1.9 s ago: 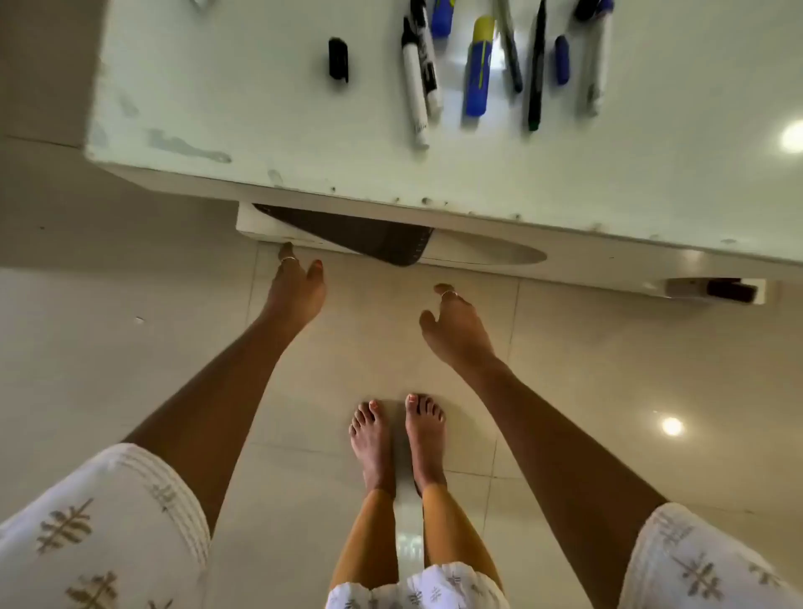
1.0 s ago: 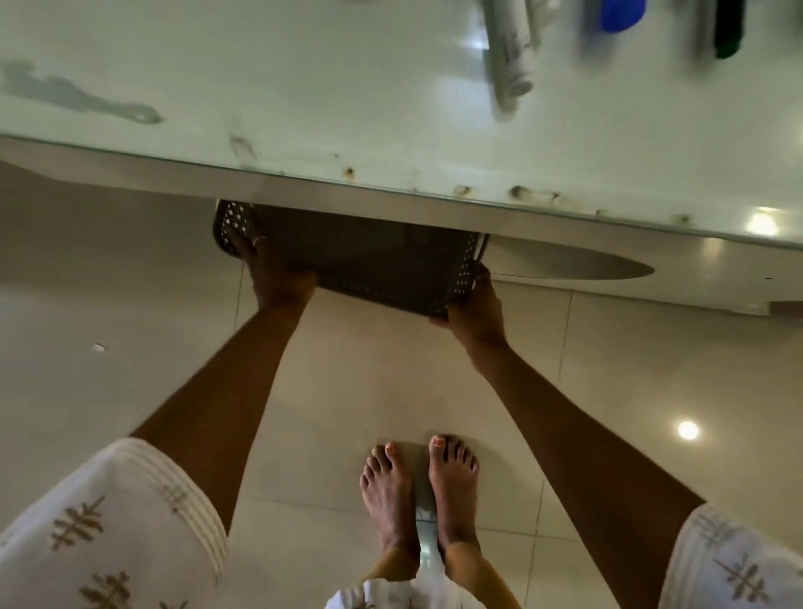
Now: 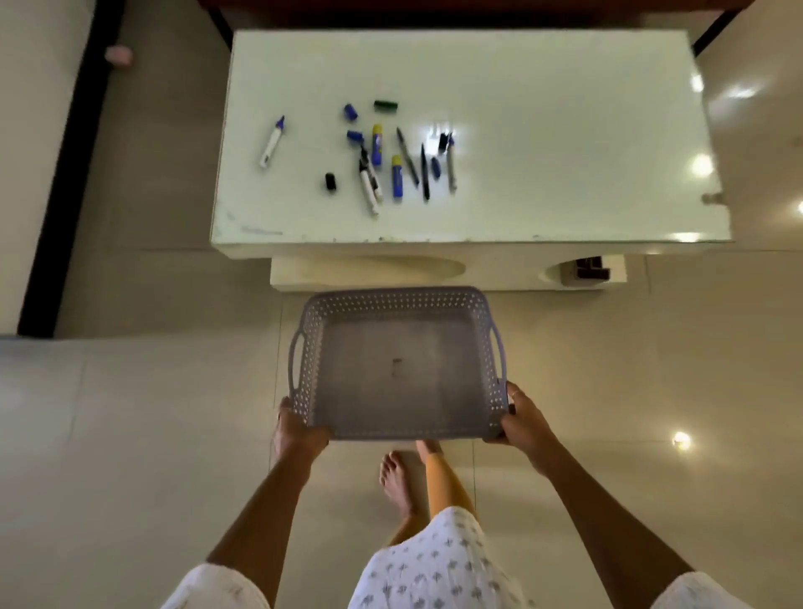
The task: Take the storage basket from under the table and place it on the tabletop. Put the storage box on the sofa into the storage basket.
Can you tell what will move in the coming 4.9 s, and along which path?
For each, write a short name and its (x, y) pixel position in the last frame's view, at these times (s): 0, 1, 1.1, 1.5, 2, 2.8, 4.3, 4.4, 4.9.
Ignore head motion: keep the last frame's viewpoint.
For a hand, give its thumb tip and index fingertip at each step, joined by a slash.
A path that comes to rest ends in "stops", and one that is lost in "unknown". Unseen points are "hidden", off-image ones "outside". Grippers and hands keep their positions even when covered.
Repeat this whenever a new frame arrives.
grey perforated storage basket: (398, 364) (607, 166) (612, 157) (603, 157) (599, 163) (593, 166) stops
left hand: (333, 434)/(302, 400) (557, 201)/(526, 169) (566, 193)/(536, 163) (570, 191)/(536, 167) (566, 199)/(531, 177) (621, 62)/(591, 40) outside outside outside
right hand: (493, 411)/(491, 384) (701, 229)/(692, 202) (707, 215)/(698, 188) (697, 198)/(689, 176) (691, 197)/(690, 180) (718, 72)/(716, 65) outside outside outside

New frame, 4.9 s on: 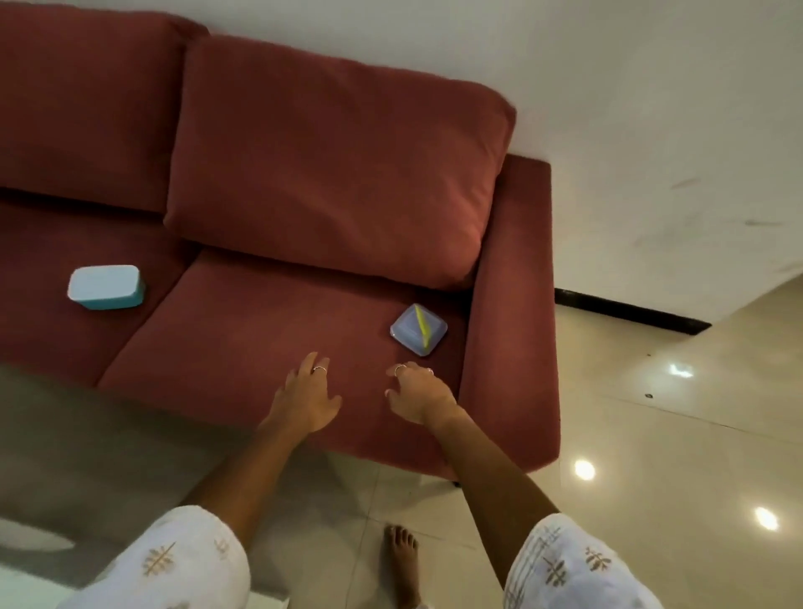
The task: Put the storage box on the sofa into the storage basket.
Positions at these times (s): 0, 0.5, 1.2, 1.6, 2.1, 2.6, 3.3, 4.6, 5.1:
square box with blue-grey lid: (418, 329) (418, 328) (406, 306) (264, 395) outside outside outside outside outside
left hand: (340, 396)/(324, 354) (343, 372)/(335, 345) (300, 424)/(286, 401) (204, 487)/(172, 463) outside outside outside (22, 501)/outside (53, 358)/(29, 364)
right hand: (388, 393)/(391, 372) (406, 354)/(420, 310) (403, 322)/(401, 288) (267, 385)/(272, 364) outside outside outside (130, 405)/(132, 404) (110, 307)/(125, 302)

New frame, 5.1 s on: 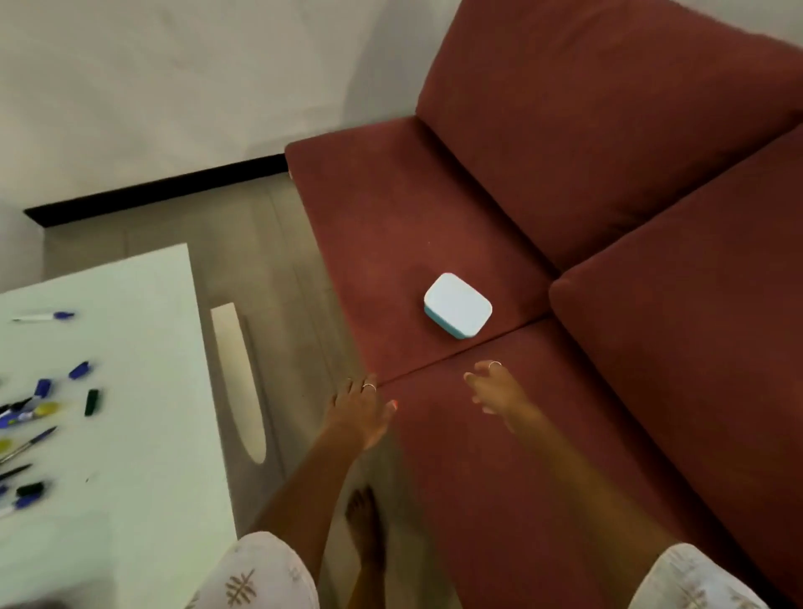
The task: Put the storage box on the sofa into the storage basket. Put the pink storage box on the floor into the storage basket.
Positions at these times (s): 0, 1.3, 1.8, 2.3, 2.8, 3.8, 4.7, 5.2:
teal box with white lid: (457, 305) (398, 306) (130, 508) outside outside outside outside outside
left hand: (394, 399)/(371, 373) (309, 403)/(287, 388) outside outside outside outside outside (115, 159)/(95, 144)
right hand: (464, 372)/(474, 365) (428, 326)/(434, 321) (182, 477)/(184, 475) outside outside outside (3, 445)/(35, 424) (161, 146)/(175, 140)

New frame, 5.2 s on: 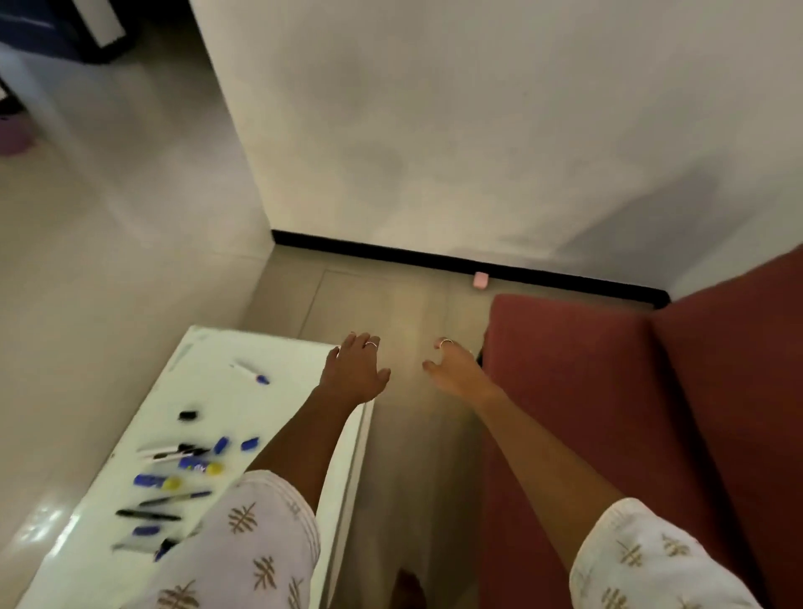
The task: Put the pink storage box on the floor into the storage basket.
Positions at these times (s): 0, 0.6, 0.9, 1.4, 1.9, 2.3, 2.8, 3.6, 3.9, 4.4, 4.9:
small pink box: (481, 280) (481, 280) (481, 280) (481, 280) (481, 280) (479, 278) (475, 249) (357, 208) (265, 295) (150, 498) outside
left hand: (386, 366)/(374, 333) (448, 239)/(442, 222) (467, 208)/(463, 196) (484, 212)/(476, 208) (456, 275)/(452, 269) (443, 282)/(440, 277) (424, 255)/(417, 253) (325, 270)/(303, 279) (265, 416)/(234, 444) outside outside
right hand: (426, 363)/(435, 346) (477, 255)/(483, 256) (497, 222)/(501, 227) (516, 213)/(516, 221) (477, 281)/(485, 284) (470, 281)/(488, 279) (470, 255)/(482, 249) (359, 229)/(360, 217) (271, 322)/(273, 304) (168, 532)/(146, 491) outside

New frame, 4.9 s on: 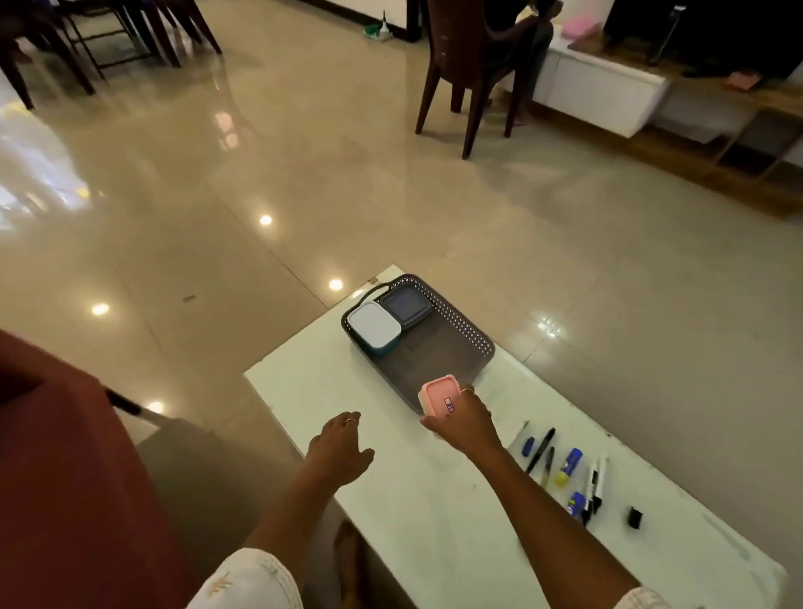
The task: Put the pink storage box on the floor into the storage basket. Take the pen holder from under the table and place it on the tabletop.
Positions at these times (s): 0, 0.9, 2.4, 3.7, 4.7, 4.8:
small pink box: (442, 398) (399, 358) (392, 366) stops
left hand: (371, 446)/(355, 409) (361, 371)/(360, 342) (518, 443)/(523, 400) outside outside outside
right hand: (418, 420)/(455, 397) (384, 371)/(410, 357) (577, 455)/(602, 445) outside outside outside

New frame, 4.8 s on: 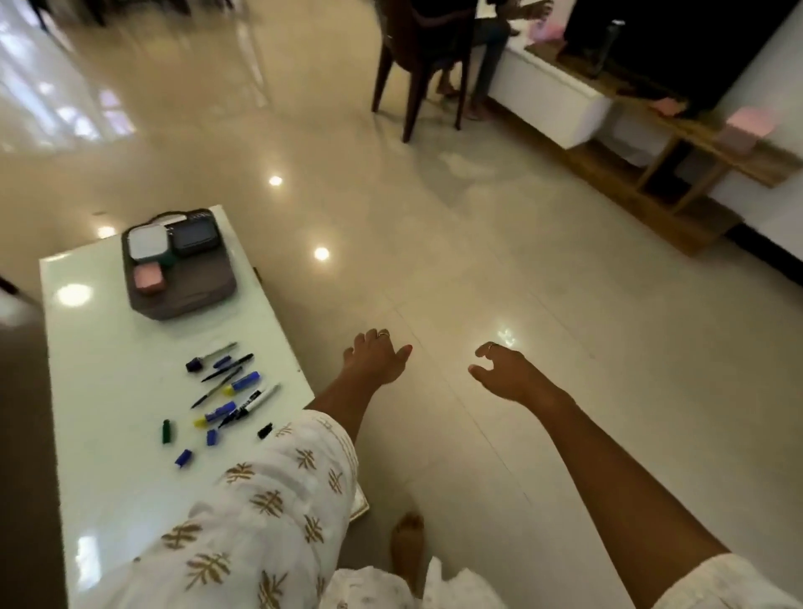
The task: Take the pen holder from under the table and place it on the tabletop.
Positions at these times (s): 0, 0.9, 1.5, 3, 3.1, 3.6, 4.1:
pinkish-brown compartment pen holder: hidden (254, 266) (254, 266) (252, 283) (255, 280) (281, 236) (297, 253)
left hand: (408, 346)/(382, 333) (301, 237)/(264, 242) (255, 217)/(229, 233) (281, 285)/(274, 289) (284, 284)/(276, 288) (302, 268)/(297, 278) (302, 284)/(284, 304)
right hand: (471, 368)/(479, 355) (332, 206)/(331, 207) (271, 188)/(270, 195) (258, 273)/(255, 277) (264, 271)/(261, 275) (281, 224)/(280, 229) (300, 243)/(298, 245)

